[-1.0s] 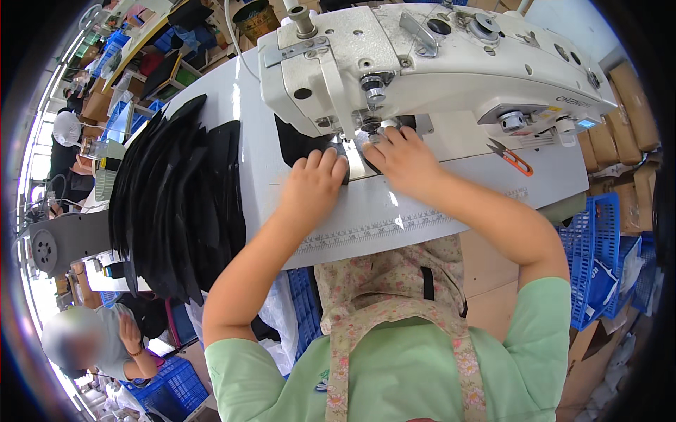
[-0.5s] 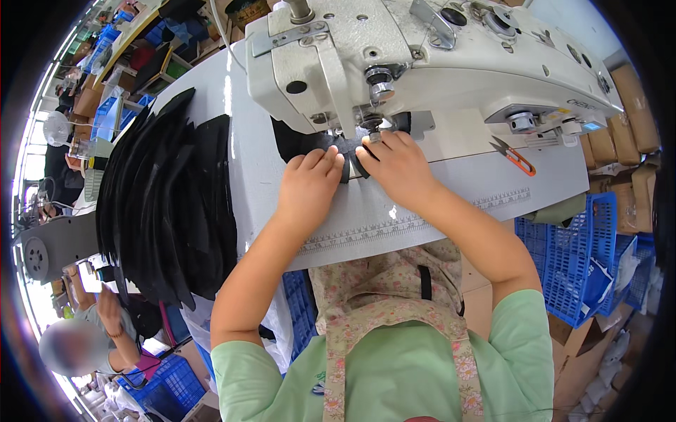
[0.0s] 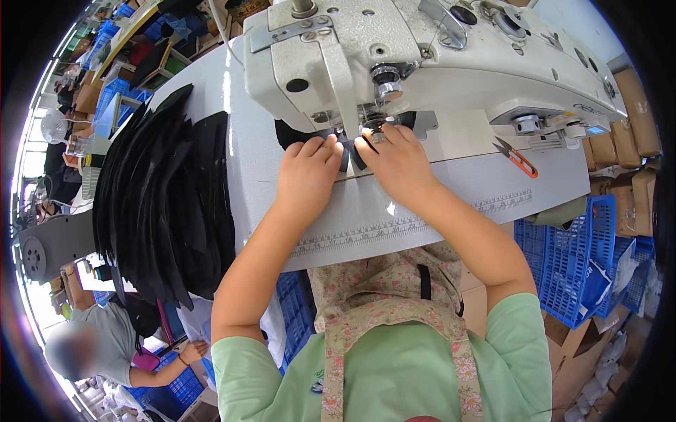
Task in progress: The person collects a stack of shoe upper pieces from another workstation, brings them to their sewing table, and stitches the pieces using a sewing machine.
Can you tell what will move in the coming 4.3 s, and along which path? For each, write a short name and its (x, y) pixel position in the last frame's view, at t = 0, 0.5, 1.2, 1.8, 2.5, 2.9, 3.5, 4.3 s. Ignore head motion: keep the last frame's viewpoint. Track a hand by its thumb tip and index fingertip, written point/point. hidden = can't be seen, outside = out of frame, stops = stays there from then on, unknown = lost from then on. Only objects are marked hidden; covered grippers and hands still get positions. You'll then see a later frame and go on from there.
left hand: (327, 166)/(338, 145) (329, 164)/(338, 144) (329, 167)/(338, 145) (329, 130)/(321, 119) (326, 127)/(318, 115) (325, 132)/(315, 120) (326, 130)/(320, 123) (328, 127)/(320, 119)
right hand: (372, 158)/(373, 153) (373, 159)/(372, 153) (376, 159)/(361, 143) (361, 169)/(369, 149) (360, 170)/(368, 150) (360, 171)/(368, 152) (358, 169)/(366, 152) (356, 171)/(360, 141)

